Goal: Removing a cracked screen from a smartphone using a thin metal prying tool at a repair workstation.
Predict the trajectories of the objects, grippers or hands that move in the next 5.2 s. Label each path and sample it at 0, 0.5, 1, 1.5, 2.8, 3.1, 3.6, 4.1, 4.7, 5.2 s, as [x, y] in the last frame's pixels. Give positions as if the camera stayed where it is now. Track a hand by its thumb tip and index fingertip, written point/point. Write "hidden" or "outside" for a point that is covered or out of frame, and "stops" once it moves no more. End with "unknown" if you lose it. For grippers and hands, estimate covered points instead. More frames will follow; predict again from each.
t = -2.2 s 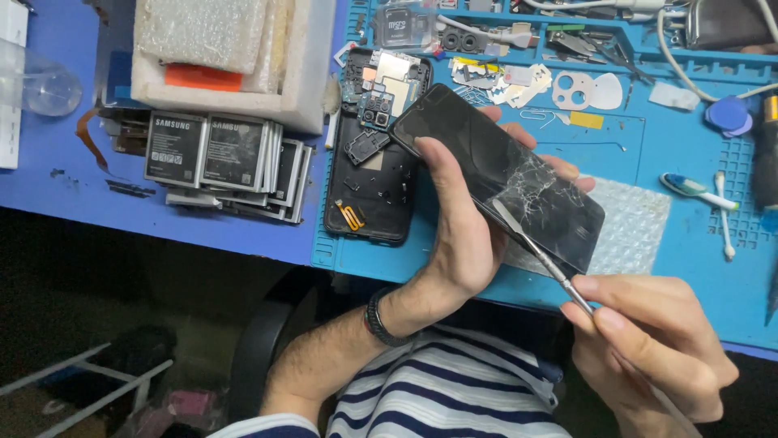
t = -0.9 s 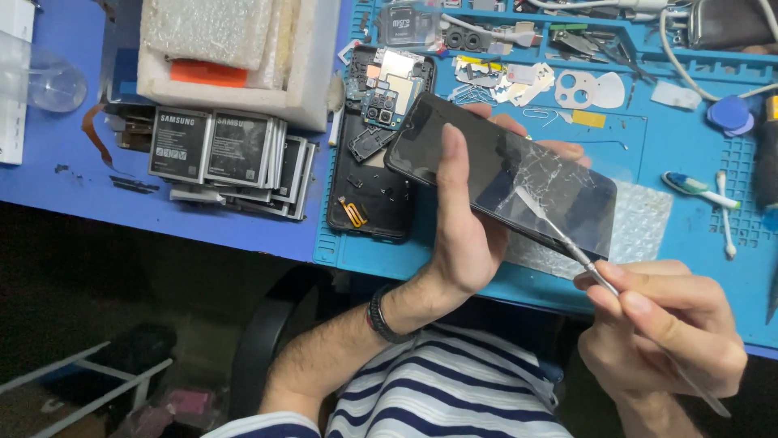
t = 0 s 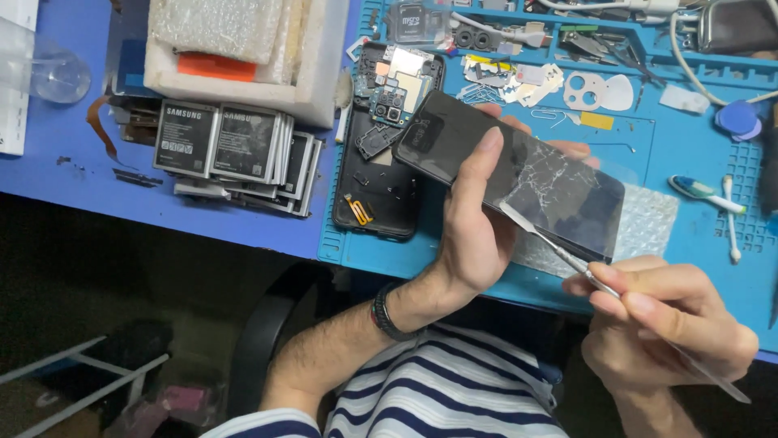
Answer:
black smartphone: [508, 178] [511, 178] [506, 179] [497, 180] [512, 199] [506, 201] [516, 207] [514, 202] [516, 186] [527, 201]
thin metal prying tool: [616, 296] [600, 294] [618, 295] [617, 299] [621, 280] [632, 280] [636, 271] [615, 283] [616, 297] [637, 272]
cracked clear glass screen layer: [513, 176] [516, 177] [511, 178] [502, 179] [516, 197] [513, 199] [522, 203] [517, 200] [523, 185] [534, 200]
left hand: [492, 136]/[529, 136] [475, 131]/[528, 131] [465, 133]/[511, 123] [456, 136]/[504, 134] [470, 129]/[531, 138] [464, 125]/[535, 138] [468, 127]/[549, 151] [484, 136]/[530, 140] [533, 140]/[543, 139] [477, 125]/[559, 145]
right hand: [595, 291]/[619, 296] [613, 314]/[593, 279] [600, 281]/[622, 306] [584, 297]/[623, 296] [606, 271]/[635, 286] [618, 256]/[640, 285] [620, 252]/[640, 281] [597, 268]/[613, 291] [593, 290]/[618, 303] [610, 257]/[633, 275]

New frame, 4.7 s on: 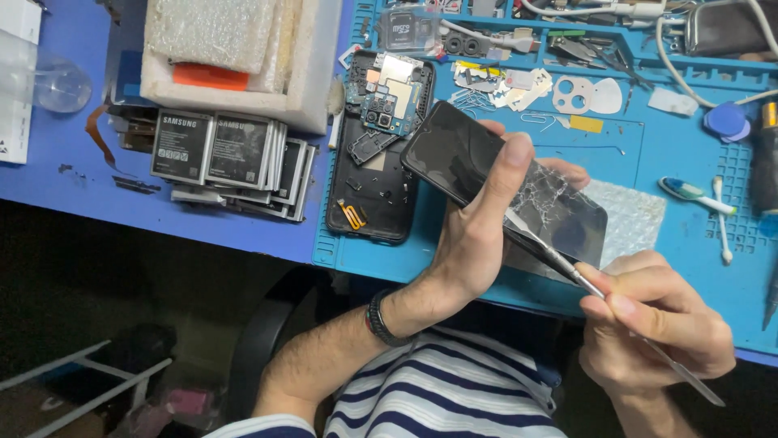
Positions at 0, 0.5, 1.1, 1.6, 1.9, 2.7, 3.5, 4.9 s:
black smartphone: [503, 189] [514, 203] [538, 219] [548, 234] [540, 233] [539, 224] [532, 230] [531, 247]
thin metal prying tool: [604, 298] [626, 273] [650, 287] [669, 304] [681, 300] [689, 316] [687, 271] [685, 290]
cracked clear glass screen layer: [511, 187] [522, 202] [540, 220] [550, 234] [541, 233] [540, 225] [533, 230] [533, 247]
left hand: [517, 144]/[530, 142] [463, 129]/[544, 148] [498, 120]/[594, 184] [521, 130]/[618, 210] [518, 133]/[621, 195] [499, 123]/[611, 178] [500, 129]/[606, 193] [512, 130]/[644, 205]
right hand: [582, 292]/[607, 305] [599, 259]/[622, 276] [626, 264]/[649, 305] [659, 279]/[642, 314] [664, 278]/[667, 314] [675, 313]/[701, 326] [674, 258]/[693, 275] [672, 288]/[697, 298]

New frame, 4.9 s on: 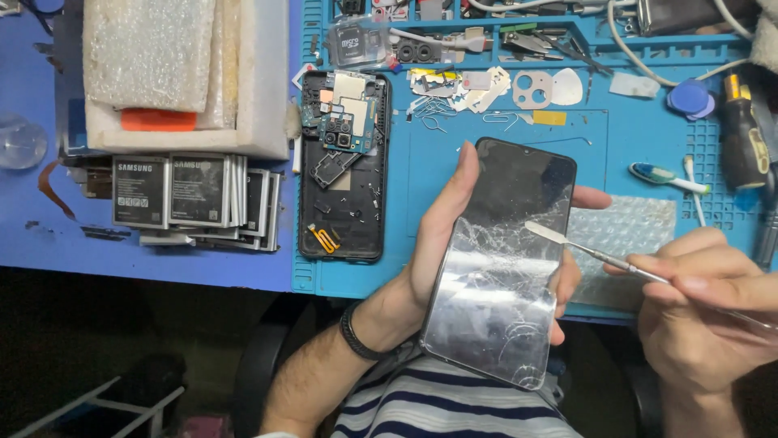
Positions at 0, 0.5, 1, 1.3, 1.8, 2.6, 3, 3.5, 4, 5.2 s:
thin metal prying tool: [665, 281] [673, 262] [682, 260] [689, 254] [711, 262] [675, 270] [677, 258] [694, 247] [650, 279] [614, 294]
left hand: [469, 140]/[608, 205] [477, 143]/[600, 215] [477, 144]/[598, 223] [469, 140]/[594, 214] [457, 139]/[599, 185] [476, 144]/[610, 201] [477, 145]/[605, 205] [475, 144]/[601, 204] [475, 154]/[606, 201] [463, 149]/[580, 189]
right hand: [653, 279]/[677, 288] [667, 260]/[683, 264] [685, 261]/[703, 256] [685, 247]/[704, 253] [729, 263]/[738, 263] [668, 277]/[691, 269] [675, 253]/[699, 254] [699, 238]/[715, 248] [630, 266]/[642, 288] [598, 289]/[609, 299]

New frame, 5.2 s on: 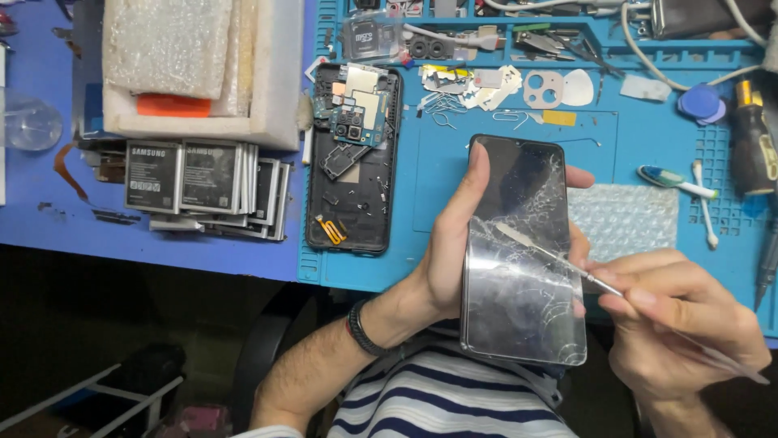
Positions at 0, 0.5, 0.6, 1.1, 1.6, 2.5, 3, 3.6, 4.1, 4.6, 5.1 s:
thin metal prying tool: [621, 294] [662, 265] [655, 267] [613, 297] [598, 307] [595, 303] [600, 289] [614, 264] [616, 265] [630, 267] [629, 263]
cracked clear glass screen layer: [523, 247] [514, 254] [511, 258] [515, 251] [532, 247] [530, 248] [534, 242] [533, 248] [528, 246] [515, 243] [518, 242]
left hand: [476, 143]/[593, 187] [475, 151]/[593, 197] [472, 157]/[589, 196] [465, 149]/[575, 187] [476, 147]/[580, 179] [434, 155]/[571, 184] [437, 152]/[564, 177] [442, 158]/[564, 186] [451, 149]/[572, 183] [447, 145]/[565, 183] [452, 144]/[564, 183]
right hand: [606, 289]/[616, 300] [652, 247]/[655, 280] [643, 256]/[670, 284] [593, 292]/[622, 304] [580, 308]/[611, 316] [573, 317]/[611, 316] [575, 281]/[614, 298] [602, 255]/[631, 275] [596, 254]/[631, 276] [618, 253]/[649, 288] [619, 250]/[653, 286]

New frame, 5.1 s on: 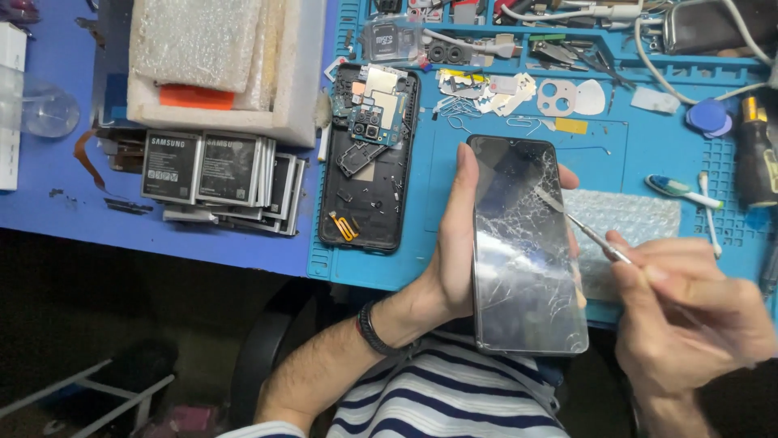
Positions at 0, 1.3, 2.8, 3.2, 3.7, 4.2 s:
black smartphone: [523, 242] [532, 249] [509, 242] [503, 240] [513, 240] [511, 242]
thin metal prying tool: [633, 266] [614, 287] [641, 274] [653, 295] [671, 302] [671, 303]
cracked clear glass screen layer: [526, 242] [534, 249] [510, 242] [505, 240] [514, 240] [512, 242]
left hand: [464, 145]/[573, 186] [480, 149]/[577, 193] [445, 148]/[568, 167] [439, 148]/[572, 161] [457, 146]/[585, 169] [465, 142]/[594, 179]
right hand: [623, 254]/[656, 289] [589, 278]/[622, 299] [628, 259]/[651, 287] [637, 281]/[657, 304] [655, 287]/[675, 319] [653, 293]/[670, 314]

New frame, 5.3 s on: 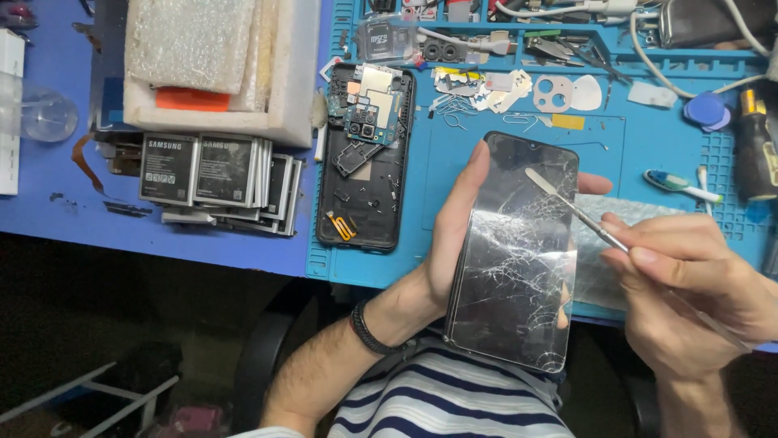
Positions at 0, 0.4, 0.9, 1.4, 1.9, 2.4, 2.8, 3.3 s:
black smartphone: [511, 247] [512, 248] [514, 247] [518, 252] [512, 251] [520, 257] [518, 245] [522, 235]
thin metal prying tool: [632, 254] [637, 245] [606, 245] [609, 239] [638, 237] [652, 253] [664, 266] [653, 276]
cracked clear glass screen layer: [518, 249] [517, 251] [523, 248] [527, 254] [526, 243] [524, 246] [524, 235] [528, 223]
left hand: [487, 140]/[607, 188] [488, 140]/[611, 195] [477, 140]/[597, 191] [485, 150]/[600, 198] [478, 156]/[590, 184] [478, 168]/[592, 182] [464, 192]/[538, 152] [475, 192]/[546, 163]
right hand: [612, 240]/[626, 263] [618, 240]/[660, 263] [586, 235]/[614, 254] [584, 233]/[618, 249] [621, 222]/[659, 249] [723, 320]/[721, 280] [573, 302]/[600, 258] [573, 296]/[630, 220]

